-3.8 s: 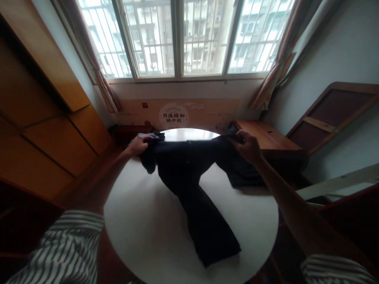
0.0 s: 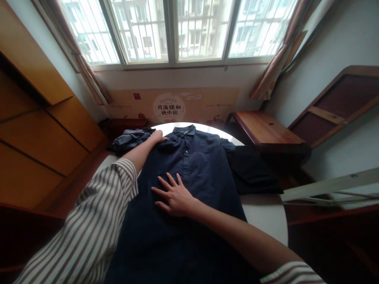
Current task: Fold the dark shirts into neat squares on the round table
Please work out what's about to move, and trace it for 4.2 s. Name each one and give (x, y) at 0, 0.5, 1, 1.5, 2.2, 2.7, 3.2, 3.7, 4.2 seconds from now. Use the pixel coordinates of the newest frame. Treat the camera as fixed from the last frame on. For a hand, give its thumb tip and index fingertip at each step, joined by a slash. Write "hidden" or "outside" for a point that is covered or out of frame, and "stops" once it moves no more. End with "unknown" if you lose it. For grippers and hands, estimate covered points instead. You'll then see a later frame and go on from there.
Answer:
navy button-up shirt: (187, 185) (186, 180) (183, 179) (187, 181) (186, 183) (185, 182) (185, 181) (183, 174) (184, 183)
left hand: (167, 139)/(163, 137) (160, 128)/(156, 127) (149, 138)/(144, 132) (148, 137)/(149, 132) (181, 152)/(179, 144) unknown

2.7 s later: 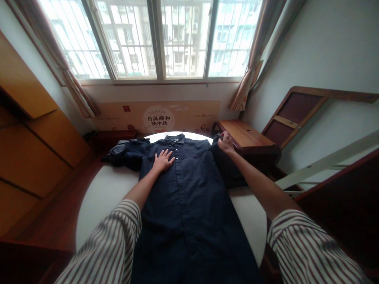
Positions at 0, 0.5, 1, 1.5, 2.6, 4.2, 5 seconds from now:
right hand: (220, 140)/(220, 137) (189, 155)/(190, 150) (176, 152)/(177, 147) (207, 236)/(196, 214) (239, 233)/(238, 215) (266, 251)/(249, 244) (221, 142)/(223, 142)

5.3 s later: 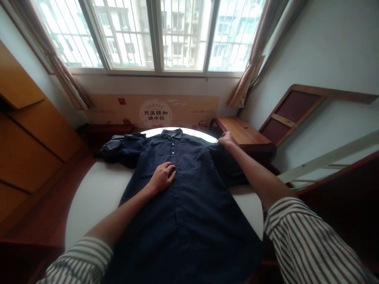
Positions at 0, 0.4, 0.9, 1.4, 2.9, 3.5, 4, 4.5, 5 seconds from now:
left hand: (175, 172)/(176, 168) (175, 172)/(176, 167) (175, 172)/(176, 167) (175, 172)/(176, 168) (175, 172)/(177, 168) (175, 173)/(177, 168) (131, 145)/(125, 143) unknown
right hand: (216, 139)/(218, 133) (199, 141)/(197, 131) (194, 131)/(199, 132) (200, 136)/(202, 137) (197, 140)/(198, 138) (190, 151)/(191, 144) (151, 223)/(143, 206) outside/(109, 267) outside/(111, 265)

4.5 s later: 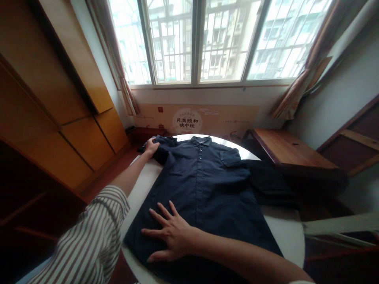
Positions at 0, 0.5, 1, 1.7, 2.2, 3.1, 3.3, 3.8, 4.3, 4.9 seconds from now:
navy button-up shirt: (198, 185) (197, 186) (197, 185) (196, 185) (198, 186) (199, 191) stops
right hand: (151, 266)/(141, 233) (151, 265)/(143, 232) (152, 265)/(143, 231) (153, 267)/(142, 233) outside/(166, 253) (282, 276)/(278, 263) (279, 270)/(278, 273) (287, 280)/(299, 282) (281, 268)/(293, 278) outside/(212, 254)

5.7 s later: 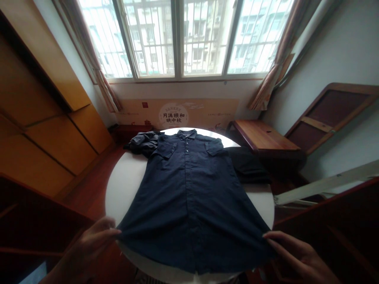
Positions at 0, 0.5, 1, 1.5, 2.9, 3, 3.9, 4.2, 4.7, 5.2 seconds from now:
navy button-up shirt: (188, 181) (188, 174) (190, 156) (189, 156) (184, 204) (184, 204) (184, 204) (184, 203) stops
left hand: (108, 237)/(120, 233) (107, 179)/(111, 177) unknown

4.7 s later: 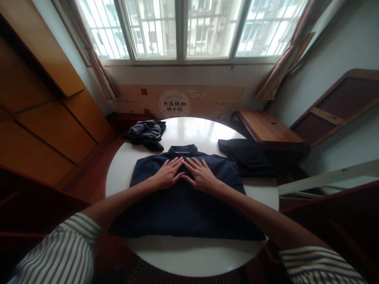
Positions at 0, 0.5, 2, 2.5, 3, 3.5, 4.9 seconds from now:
left hand: (180, 172)/(184, 163) (171, 170)/(172, 160) (125, 212)/(123, 210) (130, 201)/(130, 196) (166, 196)/(170, 179) (163, 170)/(163, 160) (180, 156)/(178, 154)
right hand: (186, 176)/(186, 161) (200, 168)/(205, 157) (155, 255)/(142, 229) (176, 238)/(163, 218) (207, 193)/(206, 176) (205, 167)/(206, 157) (182, 239)/(176, 223)

